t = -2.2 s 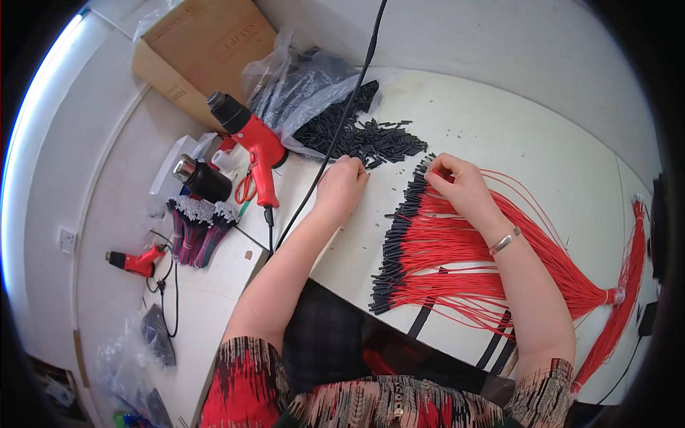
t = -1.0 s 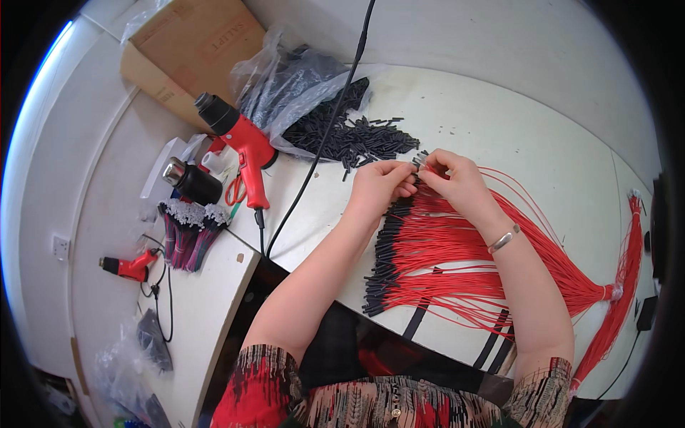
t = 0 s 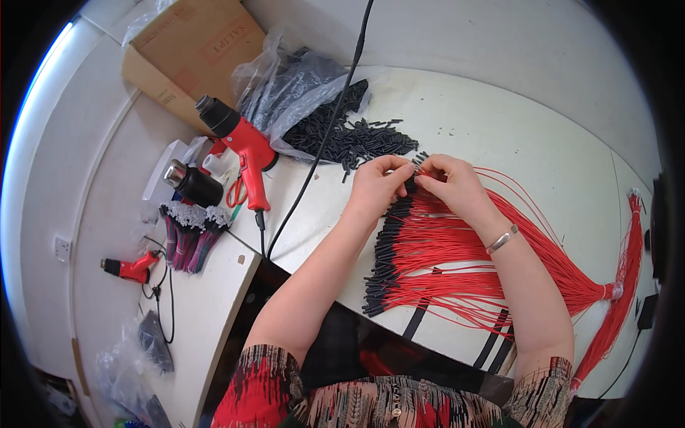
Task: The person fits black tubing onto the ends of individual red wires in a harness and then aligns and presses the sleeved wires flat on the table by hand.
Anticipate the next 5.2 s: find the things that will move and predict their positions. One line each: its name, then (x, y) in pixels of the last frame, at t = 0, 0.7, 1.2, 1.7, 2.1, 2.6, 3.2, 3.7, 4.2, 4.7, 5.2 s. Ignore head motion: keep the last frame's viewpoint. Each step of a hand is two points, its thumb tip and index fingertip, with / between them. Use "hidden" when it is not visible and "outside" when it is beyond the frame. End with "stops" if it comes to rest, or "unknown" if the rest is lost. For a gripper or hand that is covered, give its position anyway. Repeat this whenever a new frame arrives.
short black tubing piece: hidden (347, 173) (393, 159) (411, 165) (415, 171) (416, 174) (413, 174) hidden hidden hidden hidden
short black tubing piece: hidden hidden hidden hidden hidden hidden hidden hidden (367, 161) (406, 166) (410, 167)
left hand: (412, 165)/(411, 167) (345, 174)/(339, 173) (388, 158)/(392, 161) (403, 162)/(410, 167) (411, 168)/(415, 176) (404, 161)/(417, 171) (412, 169)/(410, 171) (386, 158)/(385, 161) (363, 167)/(358, 166) (399, 163)/(406, 165) (399, 162)/(409, 168)

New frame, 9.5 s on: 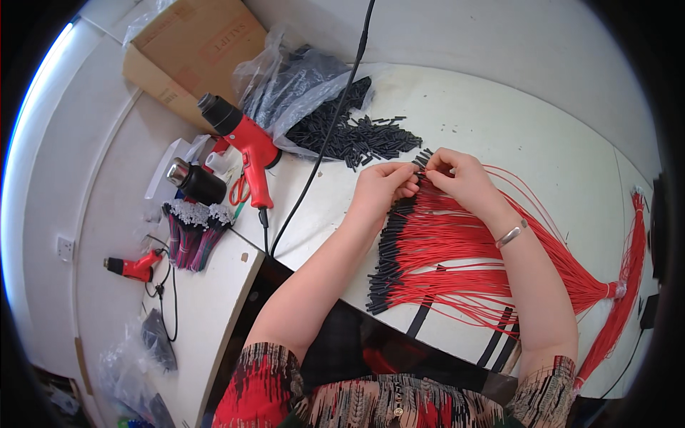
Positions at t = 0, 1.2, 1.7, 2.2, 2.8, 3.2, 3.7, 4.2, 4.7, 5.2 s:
left hand: (409, 165)/(416, 171) (414, 168)/(409, 169) (364, 164)/(362, 160) (364, 156)/(361, 155) (402, 161)/(409, 163) (402, 162)/(409, 164) (401, 160)/(410, 164) (401, 160)/(410, 164) (412, 166)/(417, 170) (405, 156)/(419, 166)

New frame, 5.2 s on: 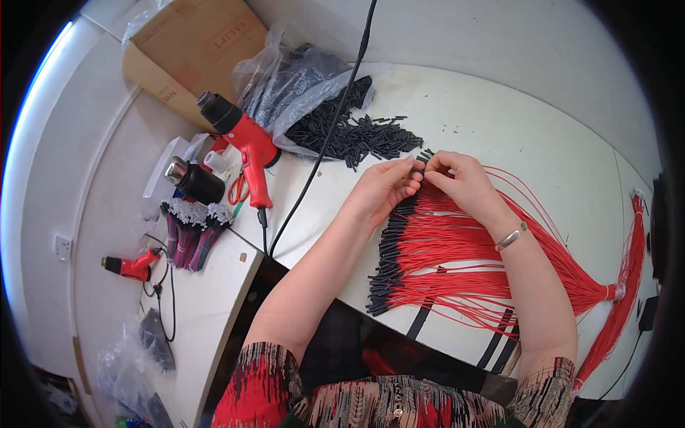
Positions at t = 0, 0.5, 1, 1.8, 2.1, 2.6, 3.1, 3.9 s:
left hand: (406, 157)/(420, 166) (396, 148)/(420, 164) (367, 141)/(388, 149) (367, 139)/(387, 148) (371, 138)/(391, 149) (374, 139)/(394, 150) (374, 158)/(386, 163) (392, 205)/(390, 171)
right hand: (429, 176)/(433, 175) (430, 173)/(434, 174) (433, 177)/(437, 175) (441, 160)/(445, 162) (437, 154)/(442, 158) (430, 142)/(435, 148) (452, 200)/(454, 195) (432, 218)/(431, 199)

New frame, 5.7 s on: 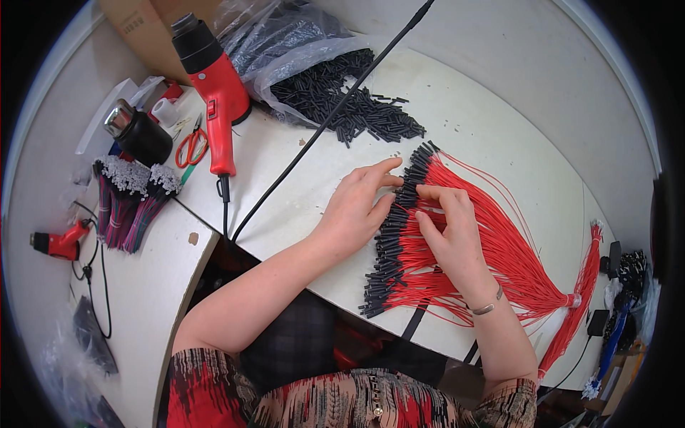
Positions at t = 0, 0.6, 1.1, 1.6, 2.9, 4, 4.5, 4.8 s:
fanned bundle of red wires: (469, 245) (469, 245) (469, 245) (469, 245) (469, 245) (469, 242) (476, 239) (488, 241)
left hand: (386, 197)/(396, 159) (382, 193)/(388, 156) (381, 189)/(385, 153) (383, 185)/(382, 152) (367, 171)/(367, 145) (381, 175)/(376, 150) stops
right hand: (420, 215)/(424, 192) (422, 215)/(425, 192) (429, 214)/(430, 191) (450, 207)/(445, 185) (548, 332)/(568, 312) (566, 307)/(573, 275) (574, 276)/(571, 259) (579, 268)/(576, 250)

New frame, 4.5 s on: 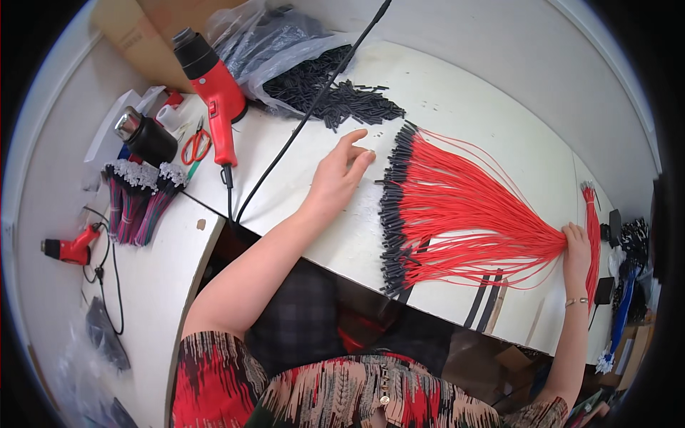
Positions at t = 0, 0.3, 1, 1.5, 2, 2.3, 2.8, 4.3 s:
fanned bundle of red wires: (469, 214) (482, 216) (491, 217) (476, 206) stops
left hand: (367, 154)/(363, 134) (368, 155)/(365, 136) (372, 158)/(372, 141) (376, 162)/(374, 145) (392, 189)/(396, 153) (393, 196)/(402, 156) stops
right hand: (572, 245)/(568, 228) (577, 237)/(572, 219) (581, 228)/(583, 201) (494, 187)/(484, 166) (448, 192)/(438, 181) (444, 194)/(435, 184) stops

